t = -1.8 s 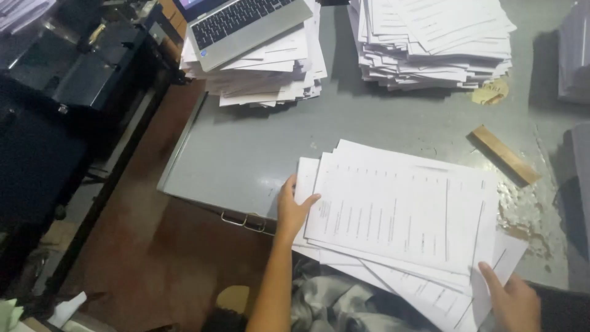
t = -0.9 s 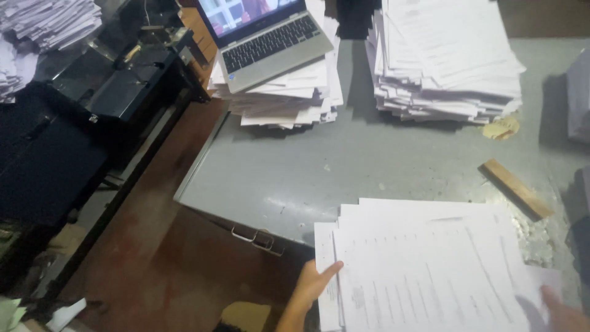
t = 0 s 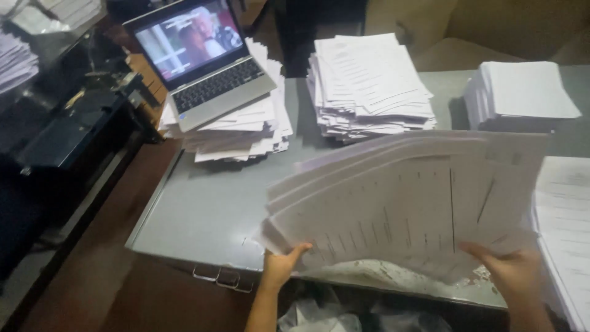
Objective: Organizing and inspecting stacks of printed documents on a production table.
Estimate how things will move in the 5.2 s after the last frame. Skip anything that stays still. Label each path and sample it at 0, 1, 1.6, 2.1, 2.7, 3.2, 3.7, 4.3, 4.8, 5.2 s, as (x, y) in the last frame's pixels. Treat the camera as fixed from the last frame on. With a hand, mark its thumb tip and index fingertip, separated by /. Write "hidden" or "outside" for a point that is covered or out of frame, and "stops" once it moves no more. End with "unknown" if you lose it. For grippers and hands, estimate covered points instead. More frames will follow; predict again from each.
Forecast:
working stack of printed sheets: (401, 205) (399, 240) (385, 234) (385, 244) (386, 239) (385, 241) (387, 240) (378, 234) (363, 236) (362, 237)
left hand: (309, 246)/(295, 234) (309, 244)/(300, 233) (317, 230)/(310, 222) (315, 249)/(303, 227) (322, 238)/(312, 228) (321, 263)/(310, 245) (320, 254)/(311, 241) (312, 251)/(304, 236) (310, 248)/(310, 250) (296, 231)/(305, 233)
right hand: (461, 248)/(490, 261) (467, 248)/(480, 226) (434, 241)/(443, 235) (436, 260)/(445, 244) (428, 248)/(436, 241) (418, 274)/(426, 261) (422, 264)/(430, 259) (418, 270)/(420, 261) (413, 259)/(437, 244) (360, 271)/(347, 251)

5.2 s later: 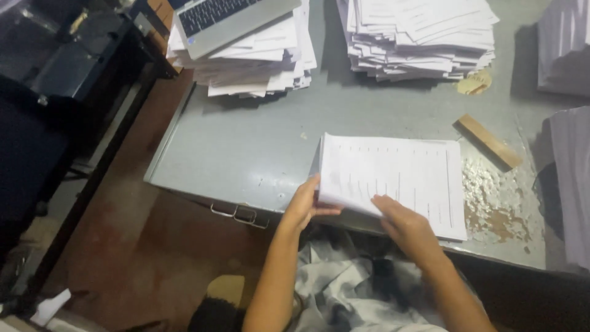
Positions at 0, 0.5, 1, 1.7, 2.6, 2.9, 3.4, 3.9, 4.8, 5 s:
working stack of printed sheets: (392, 186) (400, 183) (408, 182) (410, 184) (411, 184) (410, 185) (421, 188) (410, 187) (391, 183) (390, 180)
printed paper sheet: hidden hidden hidden hidden hidden hidden (293, 182) (364, 161) (392, 180) (391, 178)
left hand: (320, 175)/(328, 178) (367, 204)/(358, 203) (369, 208)/(354, 196) (374, 205)/(358, 193) (374, 206)/(356, 195) (370, 208)/(363, 217) (262, 210)/(270, 213) (300, 202)/(310, 199) (369, 218)/(360, 211) (366, 213)/(361, 209)
right hand: (384, 221)/(374, 200) (385, 218)/(380, 200) (382, 210)/(377, 199) (385, 207)/(381, 203) (383, 207)/(379, 201) (384, 211)/(380, 200) (389, 223)/(372, 199) (438, 216)/(421, 194) (375, 219)/(369, 202) (376, 215)/(372, 201)

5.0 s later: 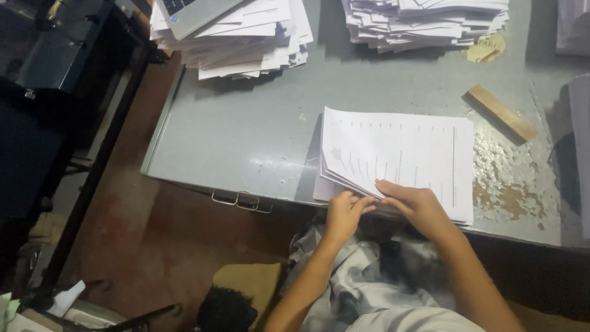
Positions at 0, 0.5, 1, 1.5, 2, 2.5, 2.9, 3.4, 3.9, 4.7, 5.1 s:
working stack of printed sheets: (397, 166) (402, 170) (401, 169) (404, 172) (410, 178) (411, 172) (426, 179) (426, 179) (426, 179) (406, 204) (406, 229)
printed paper sheet: hidden hidden hidden hidden (370, 188) (100, 235) (298, 150) (384, 159) hidden hidden hidden
printed paper sheet: (398, 162) (404, 166) (405, 165) (406, 169) (407, 169) (420, 170) (420, 170) hidden hidden hidden hidden
left hand: (371, 198)/(366, 193) (377, 194)/(373, 187) (372, 196)/(370, 190) (366, 194)/(363, 198) (355, 196)/(356, 198) (124, 267)/(129, 255) (292, 192)/(298, 184) (350, 193)/(358, 206) (320, 185)/(288, 169) (336, 205)/(310, 181) (318, 224)/(325, 221)
right hand: (382, 200)/(377, 186) (395, 197)/(385, 183) (390, 199)/(381, 183) (378, 203)/(371, 190) (385, 203)/(375, 192) (383, 214)/(371, 202) (406, 227)/(390, 222) (490, 198)/(493, 186) (487, 224)/(500, 206) (457, 238)/(484, 213) (481, 251)/(468, 249)

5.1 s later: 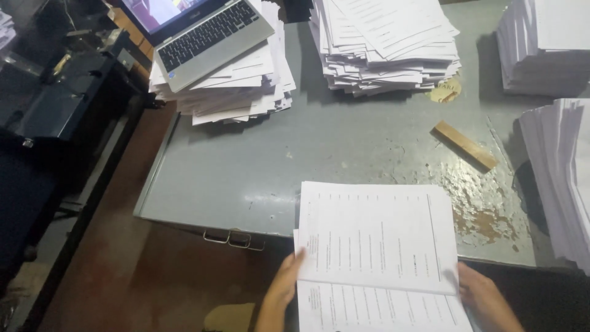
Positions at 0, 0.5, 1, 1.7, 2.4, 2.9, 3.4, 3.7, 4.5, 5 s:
working stack of printed sheets: (378, 247) (405, 195) (400, 203) (387, 187) (374, 190) (371, 207) stops
printed paper sheet: hidden hidden hidden hidden (373, 188) (376, 189) (392, 181) (370, 209) (379, 170) (377, 167)
left hand: (305, 251)/(312, 249) (321, 216)/(312, 208) (332, 203)/(305, 168) (326, 204)/(316, 196) (318, 220)/(304, 207) (313, 218)/(308, 211) (307, 195)/(310, 194) (316, 222)/(316, 213) (323, 205)/(306, 213) (324, 206)/(309, 203)
right hand: (459, 270)/(449, 269) (460, 231)/(466, 224) (447, 202)/(459, 166) (429, 211)/(438, 203) (423, 222)/(444, 206) (423, 222)/(453, 199) (439, 209)/(448, 202) (433, 220)/(414, 213) (423, 216)/(432, 220) (412, 215)/(436, 208)

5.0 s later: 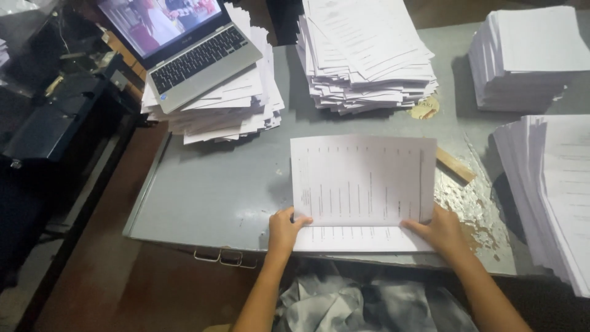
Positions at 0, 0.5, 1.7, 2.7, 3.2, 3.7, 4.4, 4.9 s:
wooden block: (450, 163) (450, 163) (436, 156) (418, 236) (365, 225) (300, 222) (331, 206) (481, 206)
left hand: (314, 221)/(298, 218) (317, 234)/(338, 215) (350, 246)/(349, 228) (337, 243)/(343, 223) (374, 256)/(373, 235) (370, 257)/(377, 240) (362, 251)/(374, 239) (348, 222)/(348, 218)
right hand: (397, 227)/(420, 220) (401, 222)/(407, 184) (444, 174)/(446, 155) (454, 246)/(403, 239) (405, 241)/(366, 227) (323, 225)/(298, 222) (342, 215)/(327, 209) (473, 217)/(474, 204)

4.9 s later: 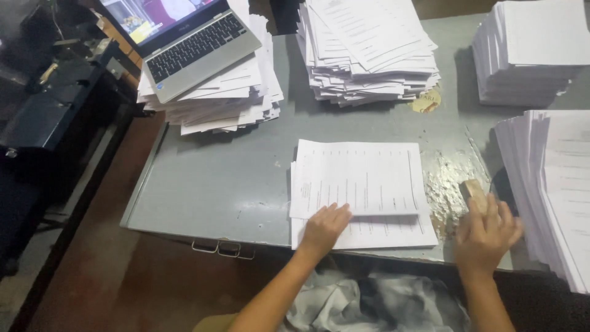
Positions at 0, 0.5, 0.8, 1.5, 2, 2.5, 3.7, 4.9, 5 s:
wooden block: (479, 205) (485, 216) (485, 216) (485, 216) (485, 216) (485, 216) (485, 216) (485, 216) (479, 211)
printed paper sheet: (357, 179) (242, 192) (225, 184) stops
printed paper sheet: hidden (358, 201) (358, 201) (366, 200) (372, 207) (363, 233) (365, 185) (359, 190) (359, 192)
left hand: (345, 217)/(346, 213) (228, 228)/(230, 217) (225, 225)/(229, 213) (304, 235)/(299, 232) (292, 223)/(286, 231) (310, 252)/(311, 231) (314, 225)/(297, 215) (353, 257)/(346, 231) (354, 256)/(346, 231)
right hand: (471, 215)/(472, 203) (399, 245)/(394, 225) (399, 246)/(396, 228) (412, 239)/(427, 217) (414, 231)/(446, 217) (410, 237)/(405, 225) (397, 233)/(425, 230) (441, 241)/(444, 229) (463, 227)/(469, 216)

